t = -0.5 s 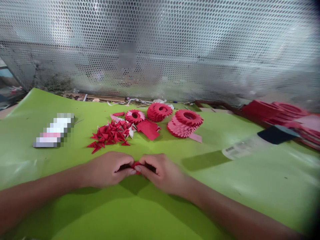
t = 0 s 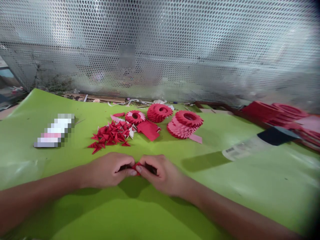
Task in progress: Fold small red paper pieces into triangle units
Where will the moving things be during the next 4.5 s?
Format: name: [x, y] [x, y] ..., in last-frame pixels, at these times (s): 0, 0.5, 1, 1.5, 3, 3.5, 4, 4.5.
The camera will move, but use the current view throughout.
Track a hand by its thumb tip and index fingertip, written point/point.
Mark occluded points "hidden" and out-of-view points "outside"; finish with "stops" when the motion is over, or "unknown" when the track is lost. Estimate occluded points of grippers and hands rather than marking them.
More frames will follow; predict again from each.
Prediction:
small folded red paper piece: [137, 168] [136, 170] [138, 164] [139, 164] [139, 158] stops
left hand: [136, 170]/[124, 174] [139, 173]/[125, 175] [134, 170]/[135, 161] [139, 168]/[134, 166] [134, 160]/[132, 159] [131, 157]/[132, 159] [133, 159]/[130, 158] [133, 156]/[133, 162]
right hand: [136, 167]/[142, 176] [135, 169]/[142, 177] [137, 160]/[142, 171] [138, 160]/[143, 171] [138, 161]/[142, 169] stops

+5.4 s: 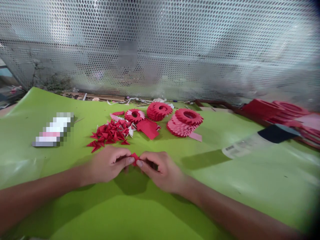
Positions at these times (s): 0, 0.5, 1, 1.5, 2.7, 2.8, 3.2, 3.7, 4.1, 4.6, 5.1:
left hand: [134, 157]/[126, 170] [132, 153]/[128, 166] [132, 153]/[129, 164] [132, 154]/[129, 165] [132, 159]/[126, 169] [133, 159]/[126, 168] [133, 159]/[125, 169] [135, 161]/[124, 169] [135, 162]/[124, 171] [136, 161]/[126, 171] [137, 167]/[124, 175]
right hand: [137, 161]/[143, 171] [138, 164]/[133, 157] [136, 163]/[132, 163] [137, 158]/[135, 161] [137, 160]/[136, 167] [138, 162]/[138, 168] [137, 161]/[145, 170] [137, 160]/[143, 173] [139, 163]/[148, 174] [139, 159]/[141, 174] [132, 166]/[142, 175]

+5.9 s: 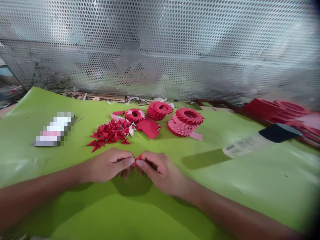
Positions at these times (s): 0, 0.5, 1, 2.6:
small folded red paper piece: [137, 161] [139, 169] [136, 161] [137, 165]
left hand: [136, 161]/[130, 175] [136, 169]/[130, 178] [137, 163]/[127, 172] unknown

